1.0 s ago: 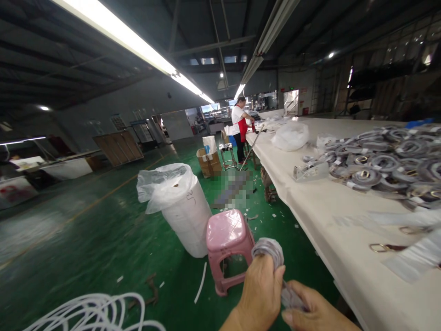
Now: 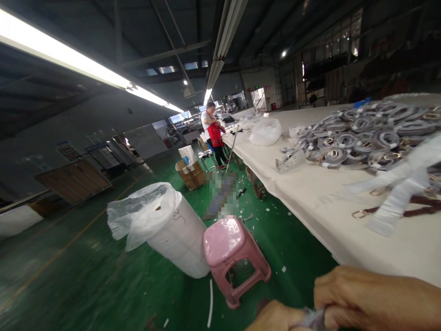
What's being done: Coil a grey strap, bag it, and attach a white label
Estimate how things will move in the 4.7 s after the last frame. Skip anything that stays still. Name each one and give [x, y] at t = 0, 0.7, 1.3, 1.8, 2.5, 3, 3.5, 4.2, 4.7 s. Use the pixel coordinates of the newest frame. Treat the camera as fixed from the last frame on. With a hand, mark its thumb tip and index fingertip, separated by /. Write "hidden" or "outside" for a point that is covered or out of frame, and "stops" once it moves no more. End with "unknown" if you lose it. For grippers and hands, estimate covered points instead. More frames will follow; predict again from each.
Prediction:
grey plastic-sleeved strap with gold clasps: [311, 320] [313, 270] [326, 258] [359, 258] [415, 249] [415, 257] [413, 250] [402, 248] [402, 247]
left hand: [310, 327]/outside [291, 236]/[284, 275] unknown
right hand: [325, 312]/[327, 328] [331, 236]/[343, 278] [333, 265]/[322, 265] [370, 260]/[366, 262] [419, 250]/[427, 253] outside outside/[432, 264] outside/[435, 267] outside/[416, 256]

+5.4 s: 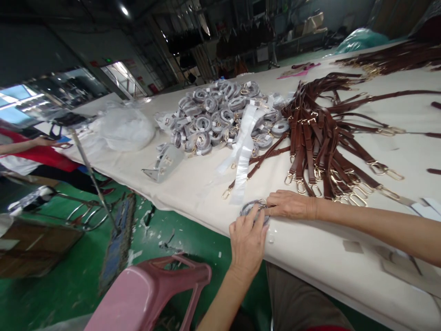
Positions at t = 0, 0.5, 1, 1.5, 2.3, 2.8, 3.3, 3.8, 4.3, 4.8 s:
grey plastic-sleeved strap with gold clasps: [254, 212] [253, 214] [258, 209] [285, 250] [285, 220] [290, 219] [278, 211] [281, 219] [275, 231] [261, 223]
white and tan paper label strip: [414, 279] [414, 279] [414, 279] [414, 279] [414, 279] [414, 279] [414, 279] [430, 276] [362, 234] [290, 243]
left hand: [262, 225]/[259, 208] [261, 227]/[262, 214] [258, 216]/[261, 216] [276, 247]/[282, 250] [291, 238]/[286, 235] [285, 231]/[285, 237] [277, 221]/[275, 223] [280, 230]/[278, 228] [265, 233]/[265, 236] [256, 233]/[258, 234]
right hand: [270, 214]/[263, 215] [268, 213]/[262, 213] [296, 206]/[288, 206] [281, 236]/[267, 207] [278, 215]/[278, 215] [291, 207]/[292, 211] unknown

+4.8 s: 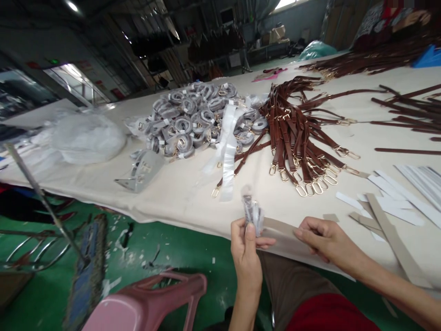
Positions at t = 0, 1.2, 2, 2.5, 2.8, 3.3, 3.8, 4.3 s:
grey plastic-sleeved strap with gold clasps: [252, 212] [278, 218] [272, 226] [270, 232] [267, 240] [276, 247] [275, 249] [274, 256]
white and tan paper label strip: [281, 227] [267, 220] [255, 225] [253, 227] [266, 234] [270, 237] [280, 254] [288, 252]
left hand: [249, 222]/[251, 223] [276, 230]/[248, 216] [270, 234]/[275, 242] [265, 239]/[271, 247] [270, 248]/[272, 259] [278, 255]/[275, 267] [277, 255]/[281, 261] [277, 253]/[283, 257]
right hand: [294, 231]/[307, 244] [289, 230]/[285, 239] [284, 249]/[283, 244] [292, 249]/[279, 255] [277, 248]/[272, 254] [272, 252]/[279, 243] [272, 249]/[279, 248] [279, 246]/[274, 252]

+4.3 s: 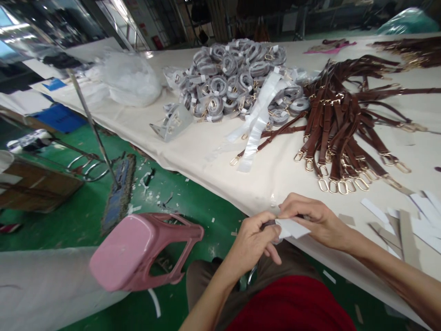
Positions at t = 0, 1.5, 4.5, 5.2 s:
grey plastic-sleeved strap with gold clasps: [276, 228] [251, 214] [301, 224] [277, 224]
white and tan paper label strip: [291, 229] [246, 215] [295, 225] [278, 229]
left hand: [279, 227]/[283, 232] [245, 212]/[247, 223] [295, 228]/[294, 227] [282, 237]/[280, 230]
right hand: [285, 221]/[278, 225] [273, 233]/[265, 234] outside [284, 237]/[291, 246]

